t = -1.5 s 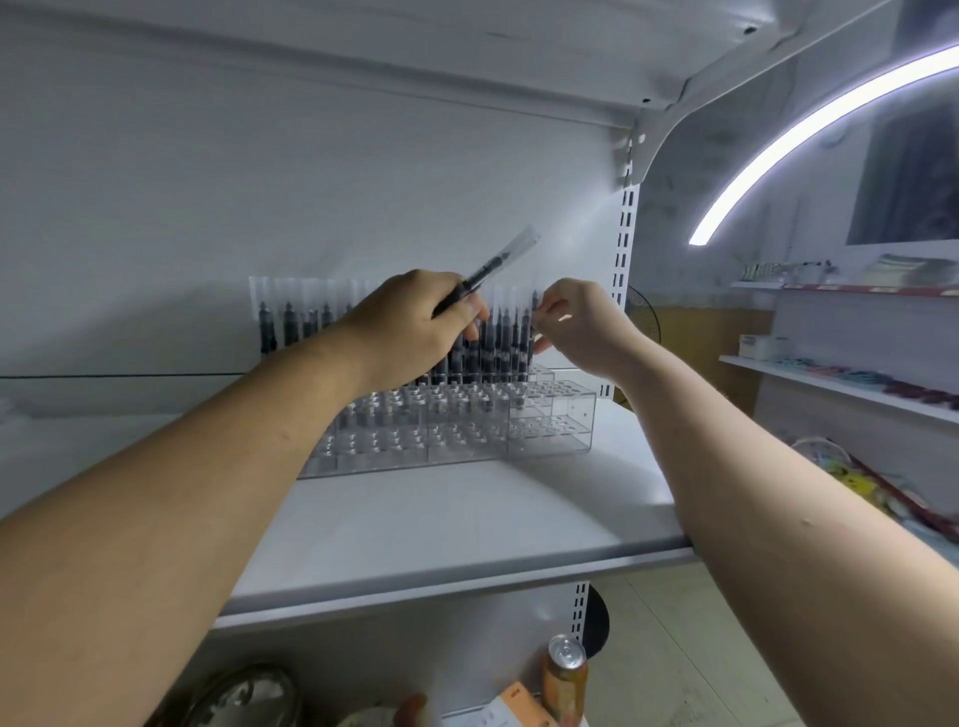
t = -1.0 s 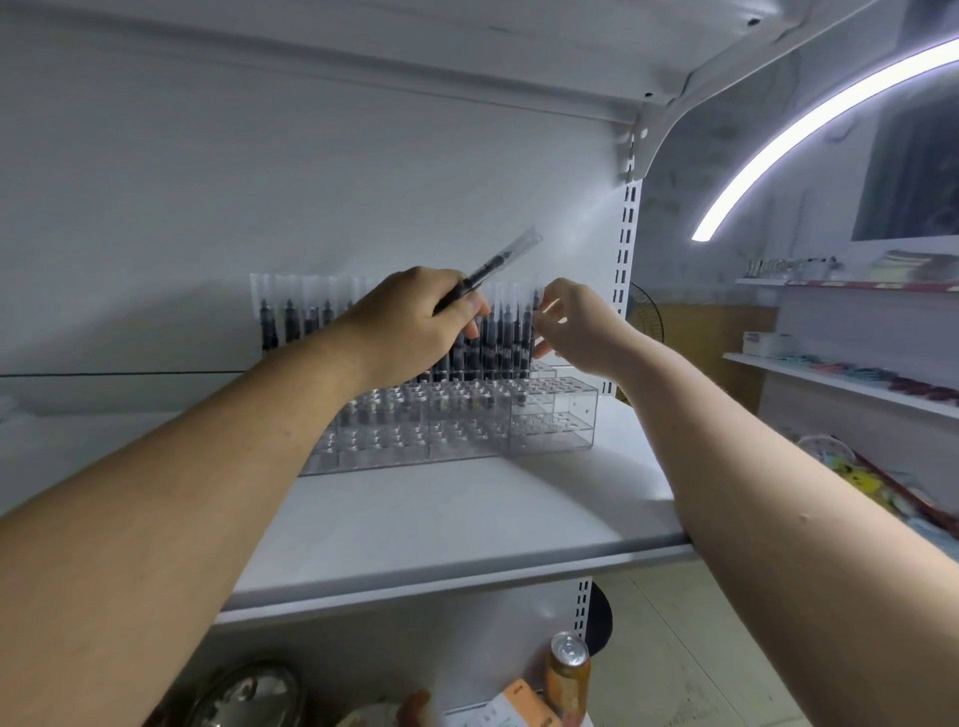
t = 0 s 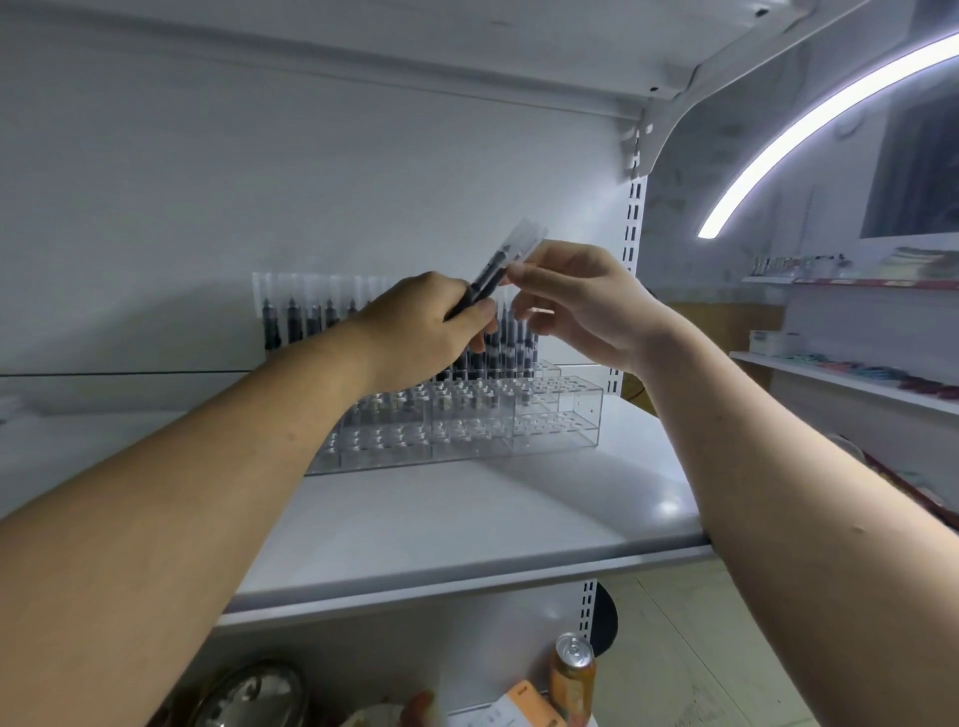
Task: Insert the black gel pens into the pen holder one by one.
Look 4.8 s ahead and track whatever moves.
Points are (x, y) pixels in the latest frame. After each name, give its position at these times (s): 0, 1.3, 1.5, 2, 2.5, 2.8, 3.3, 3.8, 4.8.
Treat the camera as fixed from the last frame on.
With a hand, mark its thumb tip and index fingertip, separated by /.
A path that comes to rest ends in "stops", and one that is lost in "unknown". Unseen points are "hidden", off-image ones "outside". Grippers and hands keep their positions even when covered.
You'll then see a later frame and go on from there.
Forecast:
black gel pen: (491, 277) (540, 343) (540, 344) (535, 347) hidden hidden hidden hidden hidden
black gel pen: (482, 277) (478, 263) (476, 266) (477, 279) (557, 291) (548, 316) (543, 341) (545, 347) hidden
left hand: (492, 299)/(491, 335) (479, 276)/(496, 287) (478, 280)/(496, 290) (487, 288)/(471, 320) (500, 316)/(497, 277) (498, 311)/(496, 271) (492, 305)/(492, 266) (370, 206)/(360, 201) outside
right hand: (512, 277)/(505, 283) (540, 316)/(544, 331) (538, 327)/(541, 334) (512, 275)/(500, 265) (576, 250)/(566, 258) (563, 283)/(556, 293) (546, 328)/(555, 333) (421, 226)/(438, 204) outside

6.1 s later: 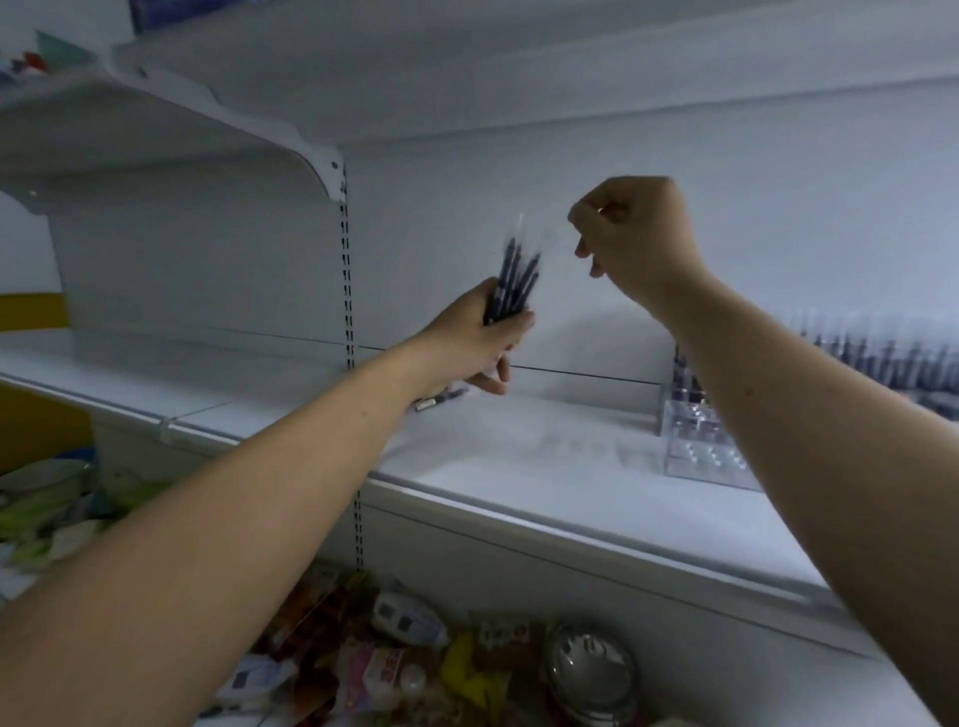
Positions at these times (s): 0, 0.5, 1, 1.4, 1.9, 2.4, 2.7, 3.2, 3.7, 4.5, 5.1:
clear acrylic pen holder: (734, 454) (734, 454) (734, 454) (734, 454) (734, 454) (734, 454) (734, 454) (869, 474) (830, 442) stops
bunch of black gel pens: (506, 295) (669, 272) (650, 321) (648, 334) (639, 336) (642, 331) (641, 328) (679, 332) (666, 340) (641, 301) (637, 299)
black gel pen: hidden hidden hidden hidden hidden hidden hidden hidden hidden (683, 307) (744, 266)
left hand: (532, 311)/(522, 316) (697, 298)/(674, 305) (669, 350)/(650, 346) (682, 396)/(644, 366) (674, 399)/(639, 367) (675, 391)/(641, 354) (672, 390)/(634, 358) (707, 402)/(674, 368) (688, 398)/(677, 365) (674, 335)/(651, 332) (673, 315)/(642, 336)
right hand: (590, 214)/(578, 229) (747, 233)/(739, 253) (780, 409)/(782, 406) outside outside outside outside outside/(941, 416) (925, 443)/(889, 410) (706, 282)/(719, 263) (749, 271)/(726, 279)

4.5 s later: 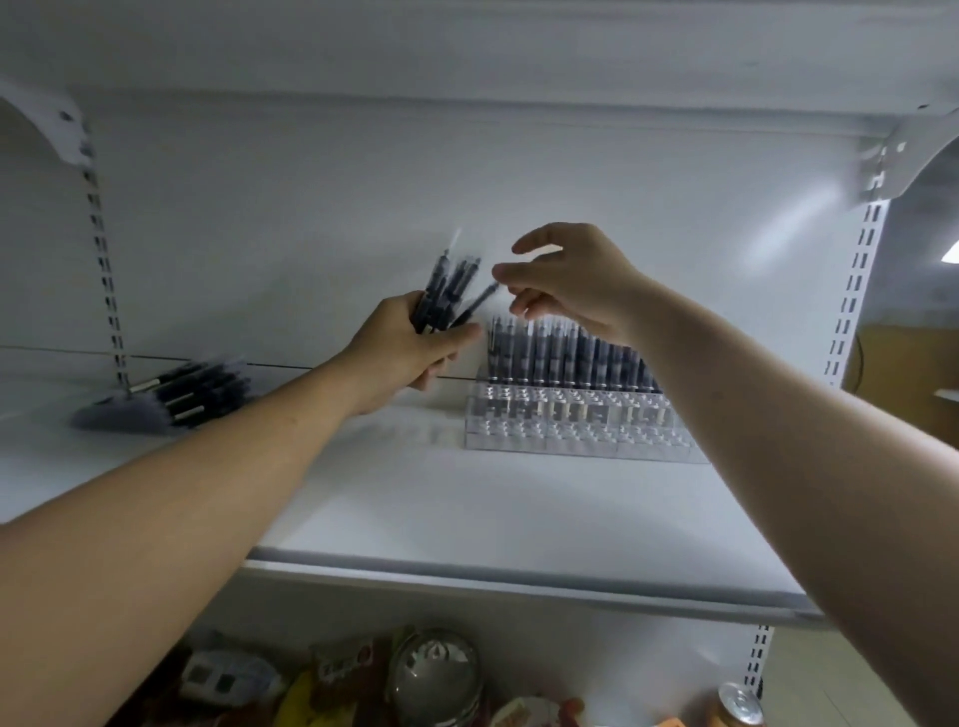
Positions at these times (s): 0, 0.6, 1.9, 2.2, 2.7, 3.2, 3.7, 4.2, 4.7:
bunch of black gel pens: (444, 297) (438, 295) (412, 282) (421, 282) (447, 299) (430, 290) stops
black gel pen: (478, 303) (528, 263) (485, 360) (484, 361) (485, 360) (485, 360) hidden hidden hidden
black gel pen: hidden hidden hidden hidden (467, 313) (504, 319) (490, 350) (485, 372) (482, 375)
left hand: (476, 331)/(456, 329) (472, 311)/(446, 333) (441, 283)/(452, 306) (447, 293)/(447, 310) (475, 333)/(472, 338) (445, 306)/(450, 327) (445, 306)/(453, 323) (446, 310)/(456, 321) (462, 313)/(474, 334)
right hand: (499, 278)/(513, 260) (537, 268)/(517, 275) (489, 374)/(493, 375) (485, 376)/(491, 381) (484, 289)/(490, 310) (509, 279)/(509, 296) (491, 305)/(500, 322) (476, 353)/(500, 368) (482, 275)/(487, 292)

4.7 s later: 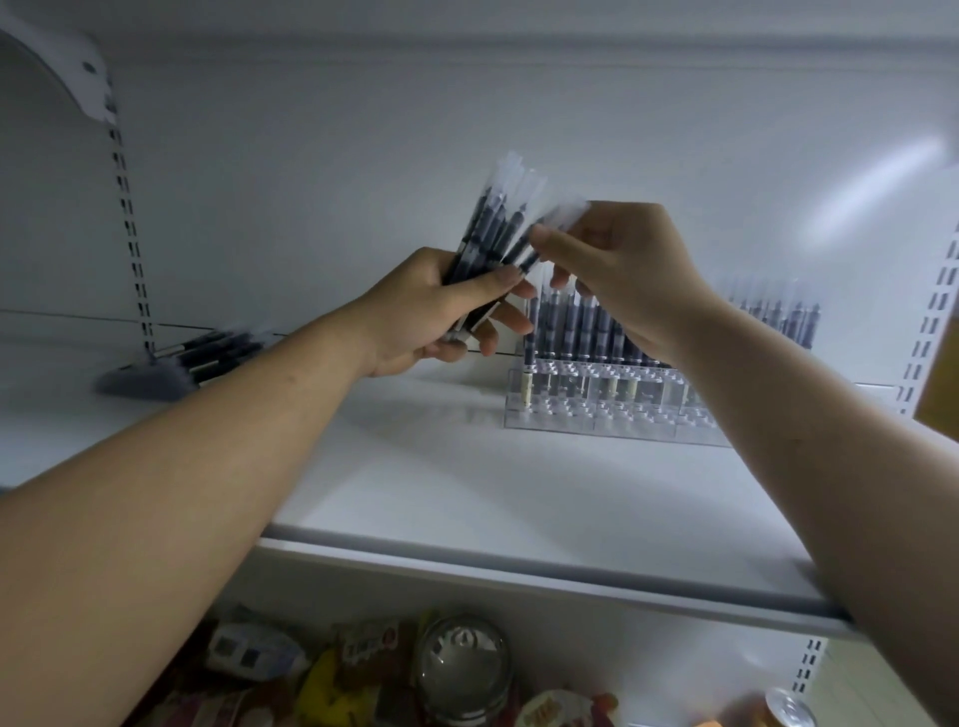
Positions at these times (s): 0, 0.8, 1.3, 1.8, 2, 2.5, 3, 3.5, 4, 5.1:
black gel pen: (518, 270) (547, 295) (530, 329) (532, 345) stops
black gel pen: hidden hidden hidden hidden hidden (517, 263) (614, 220) (558, 304) (551, 336) (551, 339)
left hand: (509, 274)/(520, 300) (491, 268)/(500, 295) (498, 271)/(496, 296) (497, 264)/(504, 294) (492, 260)/(498, 290) (504, 260)/(521, 290) (487, 261)/(495, 278) (490, 256)/(499, 284) (495, 265)/(501, 292) (507, 256)/(520, 294)
right hand: (534, 230)/(538, 250) (546, 247)/(548, 275) (513, 289)/(525, 309) (522, 318)/(541, 332) (523, 316)/(545, 333) (534, 235)/(538, 258) (630, 180)/(615, 199) (552, 275)/(558, 286) (545, 322)/(560, 325) (542, 229)/(541, 254)

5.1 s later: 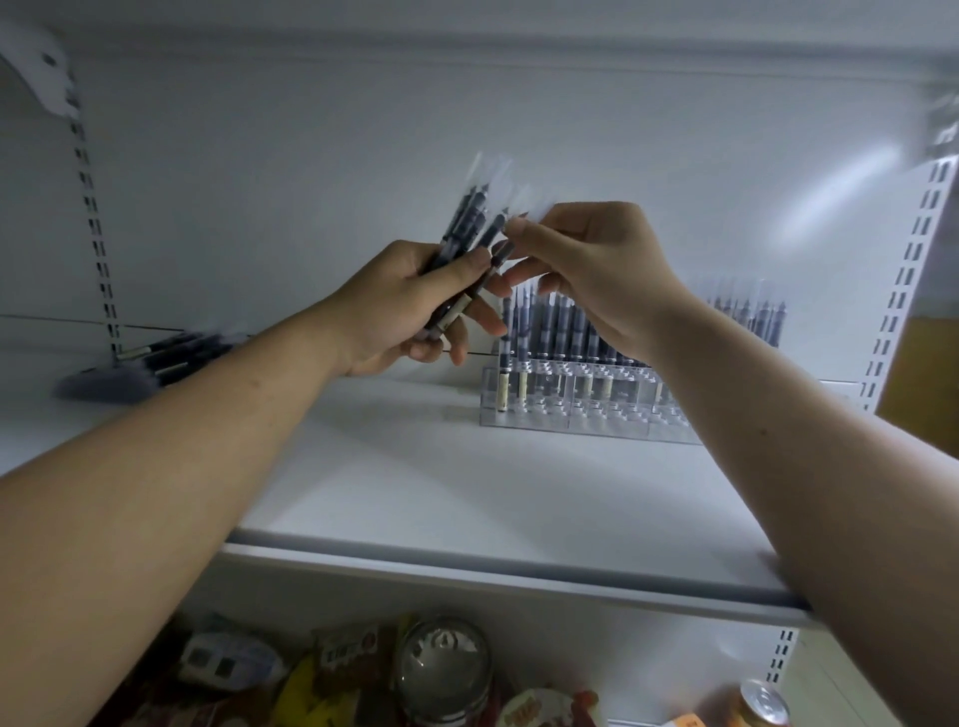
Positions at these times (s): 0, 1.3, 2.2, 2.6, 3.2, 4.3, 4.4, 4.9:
bunch of black gel pens: (460, 241) (455, 229) (459, 241) (459, 237) (461, 251) (467, 260) (467, 260) (462, 251)
black gel pen: (493, 264) (530, 325) (525, 341) (524, 343) (524, 343) hidden hidden hidden
black gel pen: hidden hidden hidden (487, 262) (554, 270) (531, 334) (528, 343) (527, 344)
left hand: (480, 255)/(494, 294) (465, 251)/(474, 288) (469, 261)/(476, 295) (476, 277)/(504, 307) (477, 269)/(483, 312) (475, 279)/(473, 309) (474, 277)/(474, 308) (478, 274)/(500, 304)
right hand: (514, 229)/(514, 254) (523, 301)/(544, 310) (518, 319)/(547, 334) (512, 242)/(524, 260) (571, 217)/(566, 243) (531, 299)/(539, 308) (532, 312)/(540, 320) (522, 252)/(539, 271)

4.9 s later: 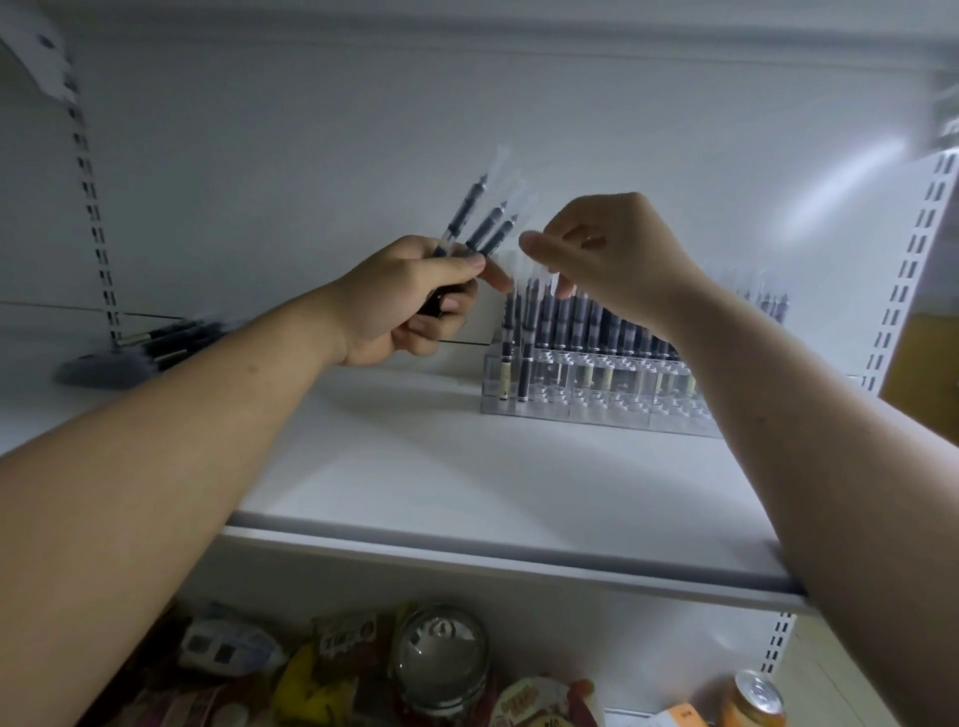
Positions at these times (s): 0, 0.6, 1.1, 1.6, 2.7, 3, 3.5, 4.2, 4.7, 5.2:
black gel pen: (485, 252) (582, 200) (560, 279) (546, 324) (547, 327) (547, 327) (547, 327) hidden hidden hidden
black gel pen: hidden (474, 230) (474, 233) (482, 243) (573, 211) (580, 250) (553, 301) (549, 332) stops
black gel pen: hidden (456, 231) (446, 232) (454, 241) (480, 244) (485, 243) (485, 256) (484, 268) (498, 250) (575, 229)
left hand: (479, 262)/(501, 292) (476, 253)/(499, 286) (464, 250)/(477, 273) (469, 259)/(479, 284) (492, 258)/(500, 303) (476, 252)/(478, 284) (487, 267)/(483, 291) (491, 279)/(486, 297) (485, 267)/(482, 298) (495, 254)/(491, 259)
right hand: (524, 239)/(540, 259) (616, 164)/(609, 176) (570, 220)/(571, 245) (548, 294)/(553, 306) (599, 166)/(594, 176) (599, 201)/(592, 215) (557, 267)/(563, 277) (557, 301)/(568, 308) (551, 239)/(551, 224) (599, 183)/(593, 198)

